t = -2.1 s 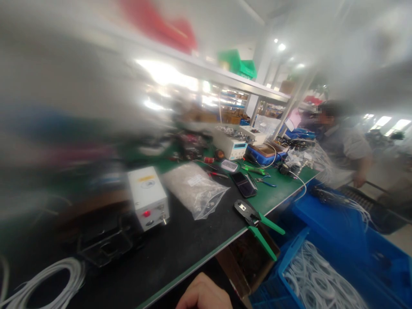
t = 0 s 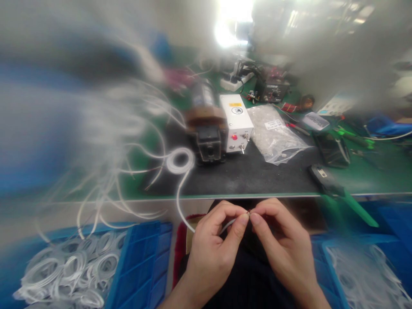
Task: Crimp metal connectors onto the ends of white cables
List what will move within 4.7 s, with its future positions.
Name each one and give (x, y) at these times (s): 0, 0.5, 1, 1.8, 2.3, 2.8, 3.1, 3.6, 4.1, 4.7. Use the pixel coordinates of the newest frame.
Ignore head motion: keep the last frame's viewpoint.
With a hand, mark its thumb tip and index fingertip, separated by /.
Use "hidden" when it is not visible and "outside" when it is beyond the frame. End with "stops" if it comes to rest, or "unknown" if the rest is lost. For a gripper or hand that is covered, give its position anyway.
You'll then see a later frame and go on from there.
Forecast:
coiled white cable: (180, 160) (180, 162) (180, 162) (180, 162) (181, 162) (181, 162) (181, 161) (181, 162) (184, 161) (189, 160)
left hand: (245, 217)/(246, 223) (246, 219)/(249, 228) (242, 214)/(244, 222) (243, 220)/(244, 225) (243, 215)/(245, 225) (245, 216)/(246, 224) (245, 216)/(247, 225) (244, 216)/(247, 225) (250, 214)/(252, 223) (259, 209)/(261, 216)
right hand: (254, 214)/(254, 222) (254, 215)/(255, 226) (252, 219)/(251, 230) (252, 219)/(253, 228) (253, 215)/(254, 223) (251, 213)/(253, 224) (252, 213)/(254, 223) (252, 210)/(254, 221) (259, 209)/(261, 222) (267, 207)/(269, 218)

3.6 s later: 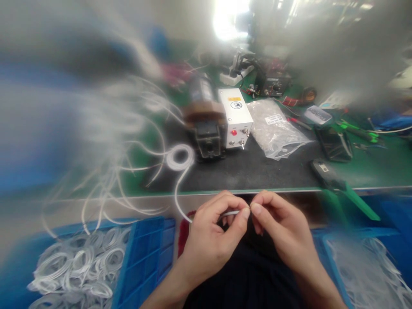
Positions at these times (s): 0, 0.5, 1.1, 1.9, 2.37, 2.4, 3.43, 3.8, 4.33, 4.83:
coiled white cable: (180, 158) (183, 157) (188, 156) (190, 156) (191, 155) (191, 155) (203, 153) (210, 154) (221, 155) (214, 155)
green-handled crimping pliers: (337, 185) (337, 185) (337, 185) (337, 185) (337, 185) (337, 185) (337, 185) (334, 188) (346, 181) (338, 184)
left hand: (244, 211)/(247, 220) (250, 209)/(252, 218) (259, 204)/(261, 211) (265, 204)/(265, 212) (268, 202)/(269, 209) (269, 201)/(270, 209) (297, 193)/(296, 200) (309, 189)/(307, 196) (333, 183)/(328, 190) (321, 190)/(323, 195)
right hand: (252, 204)/(254, 215) (259, 204)/(261, 216) (267, 202)/(269, 213) (272, 199)/(274, 211) (278, 199)/(277, 210) (278, 199)/(278, 210) (331, 197)/(345, 185) (315, 204)/(353, 186) (339, 203)/(337, 191) unknown

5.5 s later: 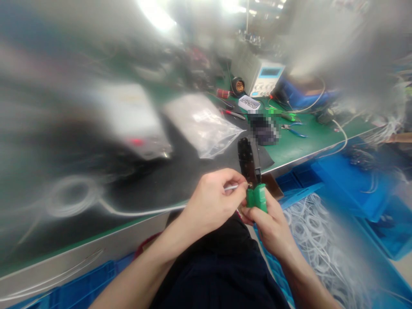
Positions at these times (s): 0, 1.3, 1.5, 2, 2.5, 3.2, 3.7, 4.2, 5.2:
coiled white cable: (73, 197) (76, 196) (78, 196) (77, 197) (74, 198) (46, 200) (41, 202) (40, 204) (43, 205)
green-handled crimping pliers: (254, 180) (254, 180) (254, 180) (254, 179) (264, 177) (267, 166) stops
small clear connector plug: hidden hidden hidden hidden hidden hidden hidden (214, 183) (194, 215)
left hand: (243, 187)/(246, 190) (244, 188)/(248, 191) (245, 187)/(248, 190) (245, 186)/(248, 191) (244, 187)/(246, 193) (169, 204)/(172, 205) (169, 208)/(174, 211) (176, 215)/(180, 222) (189, 220)/(193, 230)
right hand: (246, 210)/(248, 204) (247, 211)/(248, 205) (247, 212)/(249, 206) (248, 211)/(250, 205) (259, 200)/(261, 193) (266, 178)/(279, 161) (229, 149)/(227, 145) (212, 183)/(217, 180) (199, 211)/(195, 211)

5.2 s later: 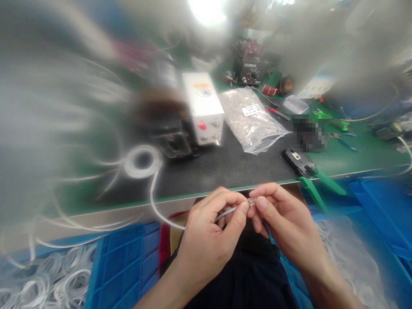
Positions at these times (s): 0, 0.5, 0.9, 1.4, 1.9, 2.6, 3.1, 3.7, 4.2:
coiled white cable: (143, 162) (143, 161) (141, 162) (139, 162) (140, 162) (124, 165) (124, 164) (128, 163) (128, 163)
small clear connector plug: (252, 202) (254, 209) (255, 217) (253, 220) (251, 218) (198, 180) (180, 176) stops
left hand: (241, 205)/(247, 216) (243, 213)/(251, 218) (241, 221)/(254, 224) (241, 223)/(251, 226) (244, 221)/(250, 226) (203, 188)/(194, 179) (172, 173)/(180, 169) (173, 174)/(177, 174) (171, 176)/(177, 175)
right hand: (257, 199)/(252, 198) (256, 211)/(254, 207) (256, 219)/(253, 217) (255, 222)/(251, 220) (252, 217)/(249, 217) (196, 212)/(192, 207) (182, 195)/(179, 209) stops

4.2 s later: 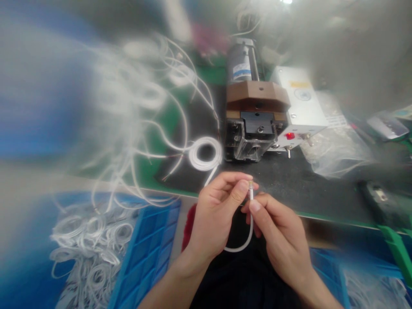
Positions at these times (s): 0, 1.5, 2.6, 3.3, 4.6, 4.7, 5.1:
small clear connector plug: (251, 185) (252, 190) (253, 188) (245, 178) (247, 161) (247, 160) (248, 156)
left hand: (247, 181)/(249, 180) (253, 195)/(255, 183) (252, 197)/(253, 181) (235, 201)/(230, 183) (228, 223)/(236, 216) (227, 223)/(235, 216) (225, 223)/(232, 215)
right hand: (252, 203)/(247, 221) (252, 209)/(255, 225) (253, 210)/(254, 225) (249, 197)/(250, 201) (245, 169)/(244, 186) (246, 168)/(245, 185) (244, 162)/(243, 178)

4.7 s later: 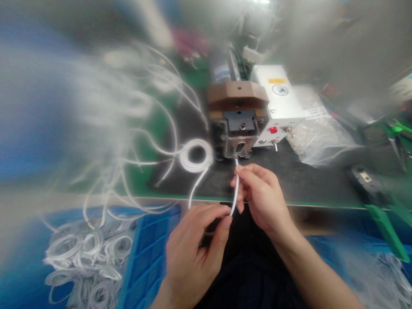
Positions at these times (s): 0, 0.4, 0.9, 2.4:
coiled white cable: (196, 156) (196, 155) (196, 156) (242, 194)
small clear connector plug: (236, 157) (236, 154) (237, 155) (288, 207)
left hand: (223, 221)/(229, 212) (221, 221)/(226, 212) (211, 218)/(216, 208) (241, 216)/(241, 207)
right hand: (235, 165)/(236, 182) (233, 159)/(234, 175) (233, 161)/(236, 174) (288, 227)/(295, 240)

